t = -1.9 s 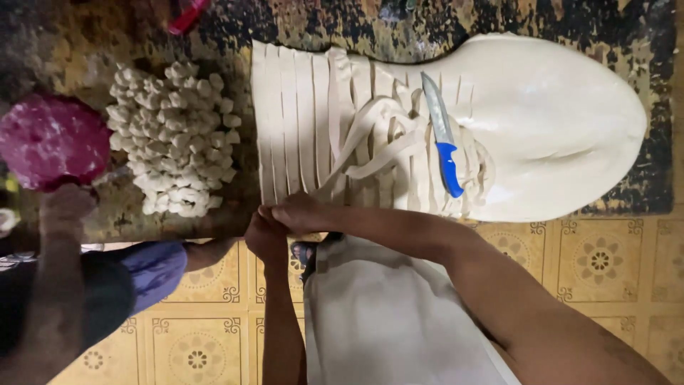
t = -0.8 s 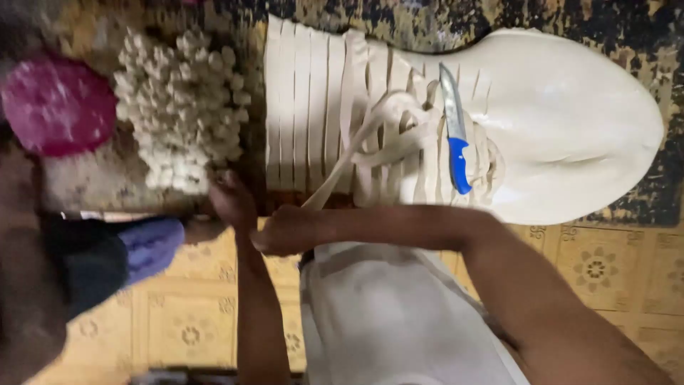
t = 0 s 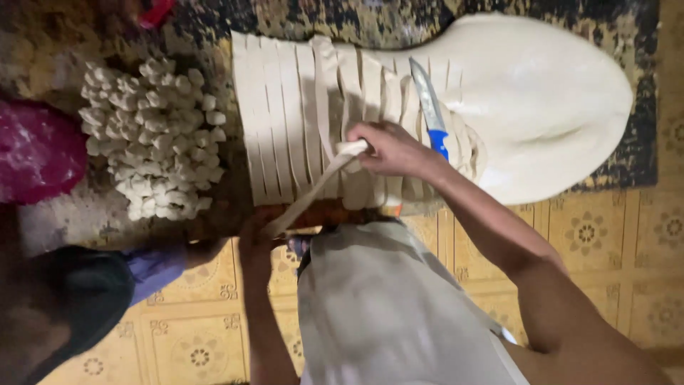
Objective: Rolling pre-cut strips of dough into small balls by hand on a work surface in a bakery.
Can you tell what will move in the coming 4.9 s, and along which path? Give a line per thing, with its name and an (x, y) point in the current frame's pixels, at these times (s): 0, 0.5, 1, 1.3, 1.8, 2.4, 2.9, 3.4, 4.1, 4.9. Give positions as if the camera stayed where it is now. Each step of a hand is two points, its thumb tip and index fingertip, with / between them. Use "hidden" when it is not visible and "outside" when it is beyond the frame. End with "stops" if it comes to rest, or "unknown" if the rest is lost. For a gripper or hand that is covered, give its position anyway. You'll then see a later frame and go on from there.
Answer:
long dough strip: (333, 166) (312, 154) (302, 157) (318, 146) (328, 145) (322, 139) (338, 133) (328, 136) (328, 150) (340, 143)
left hand: (268, 230)/(267, 214) (254, 241)/(251, 244) (229, 206)/(204, 203) (252, 224)/(241, 213) (224, 214)/(233, 218) (234, 221)/(249, 235) (223, 194)/(166, 192) (234, 209)/(248, 223) (262, 213)/(261, 220) (276, 207)/(269, 204)
right hand: (359, 162)/(352, 145) (260, 251)/(236, 228) (229, 257)/(220, 245) (239, 224)/(228, 205) (260, 238)/(264, 231) (253, 243)/(248, 226) (239, 210)/(223, 188) (258, 232)/(261, 224) (255, 230)/(246, 209) (278, 214)/(266, 196)

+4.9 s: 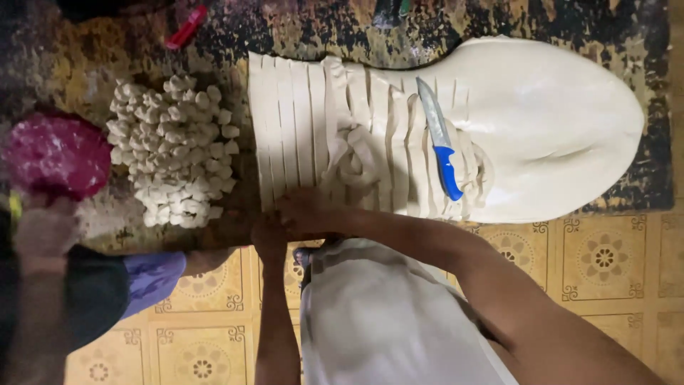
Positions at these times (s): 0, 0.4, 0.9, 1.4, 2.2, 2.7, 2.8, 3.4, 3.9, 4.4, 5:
long dough strip: (347, 158) (338, 155) (337, 152) (339, 168) (335, 167) (339, 165) (345, 178) (345, 172) (333, 183) (316, 191) (327, 192)
left hand: (284, 219)/(277, 217) (221, 199)/(218, 205) (271, 206)/(275, 223) (257, 207)/(244, 197) (275, 207)/(262, 198) (237, 188)/(238, 200) (229, 186)/(209, 186) (266, 199)/(271, 217) (277, 205)/(266, 191) (320, 195)/(305, 188) (318, 193)/(312, 186)
right hand: (285, 226)/(274, 208) (266, 248)/(260, 243) (278, 222)/(283, 215) (266, 218)/(250, 197) (272, 215)/(256, 203) (266, 231)/(284, 230) (261, 229)/(269, 225) (291, 222)/(291, 215) (283, 201)/(269, 191) (321, 196)/(322, 186) (330, 192)/(328, 174)

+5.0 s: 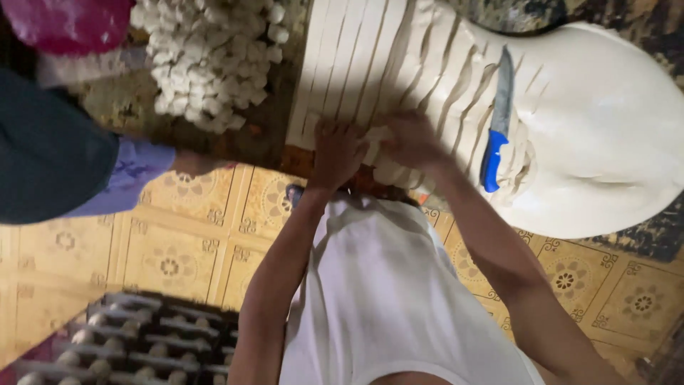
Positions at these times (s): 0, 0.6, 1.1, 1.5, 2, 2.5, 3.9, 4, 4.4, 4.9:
long dough strip: (374, 141) (403, 171) (425, 124) (423, 126) (424, 128) (428, 131) (431, 127) (430, 126) (429, 128) (430, 122)
left hand: (365, 139)/(361, 129) (345, 112)/(344, 105) (313, 134)/(314, 115) (316, 145)/(311, 131) (309, 140)/(307, 151) (277, 120)/(274, 129) (307, 149)/(313, 154) (305, 140)/(304, 153) (258, 103)/(242, 101) (299, 131)/(302, 146)
right hand: (379, 142)/(382, 122) (417, 169)/(406, 150) (355, 143)/(356, 119) (332, 148)/(331, 139) (318, 162)/(326, 159) (296, 196)/(304, 186) (317, 175)/(308, 153) (317, 171)/(307, 155) (285, 179)/(290, 171) (303, 159)/(305, 151)

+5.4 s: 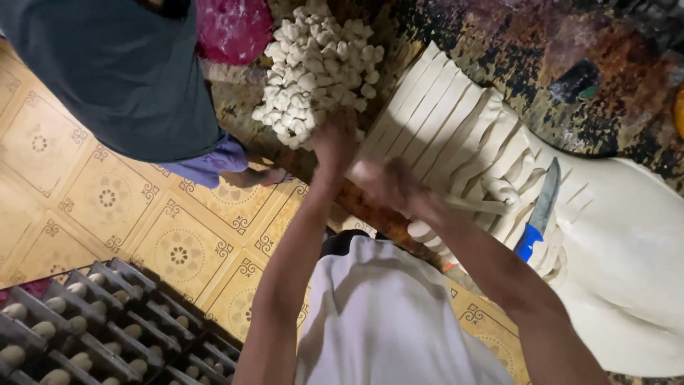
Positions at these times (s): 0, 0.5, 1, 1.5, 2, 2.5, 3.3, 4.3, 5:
thick dough strip: (468, 139) (468, 139) (468, 139) (468, 139) (468, 139) (468, 139) (441, 160) (370, 179) (449, 146)
left hand: (344, 112)/(339, 122) (376, 203)/(371, 205) (338, 186)/(332, 197) (308, 123)/(298, 105) (382, 209)/(378, 205) (481, 153)/(472, 160) (416, 164)/(412, 154) (340, 152)/(334, 152) (350, 126)/(342, 148)
right hand: (350, 187)/(369, 188) (370, 212)/(377, 205) (345, 208)/(346, 208) (223, 210)/(234, 199) (392, 218)/(403, 211) (507, 209)/(518, 200) (491, 122)/(494, 128) (406, 209)/(397, 188) (346, 152)/(349, 155)

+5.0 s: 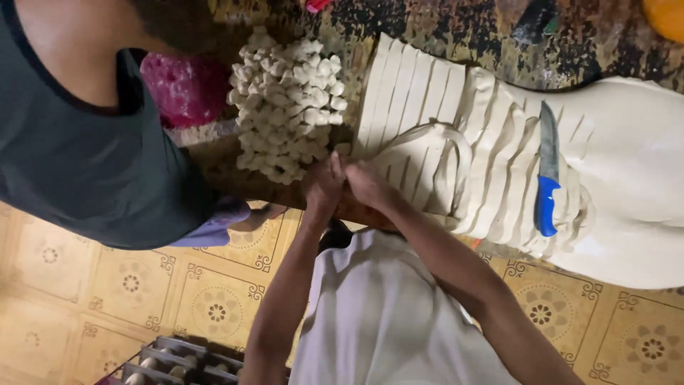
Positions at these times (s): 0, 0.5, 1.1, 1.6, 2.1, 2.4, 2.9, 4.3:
thick dough strip: (438, 134) (433, 146) (442, 143) (448, 147) (440, 148) (440, 145) (436, 154) (447, 154)
left hand: (338, 153)/(338, 174) (326, 144)/(305, 127) (340, 144)/(338, 165) (356, 172)/(356, 174) (335, 118)/(325, 117) (356, 166)/(358, 166) (342, 122)/(325, 118) (352, 135)/(350, 160)
right hand: (343, 178)/(347, 180) (337, 179)/(348, 186) (341, 188)/(342, 186) (359, 182)/(360, 160) (355, 155)/(358, 172) (352, 152)/(359, 171) (354, 149)/(359, 163) (355, 171)/(367, 185)

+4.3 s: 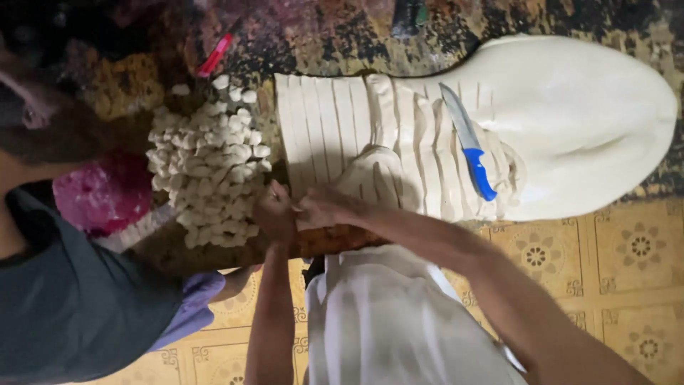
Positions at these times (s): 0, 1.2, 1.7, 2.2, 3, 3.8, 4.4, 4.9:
thick dough strip: (372, 158) (379, 164) (381, 163) (382, 164) (381, 166) (378, 172) (385, 181) (389, 188)
left hand: (273, 178)/(279, 202) (304, 202)/(294, 191) (259, 163)/(244, 159) (283, 177)/(293, 198) (286, 177)/(290, 194) (290, 182)/(297, 194) (295, 194)/(301, 203) (263, 162)/(245, 157)
right hand: (287, 212)/(304, 219) (305, 207)/(298, 193) (295, 194)/(286, 209) (300, 202)/(313, 209) (297, 196)/(304, 207) (298, 195)/(304, 204) (295, 199)/(299, 188) (280, 198)/(280, 211)

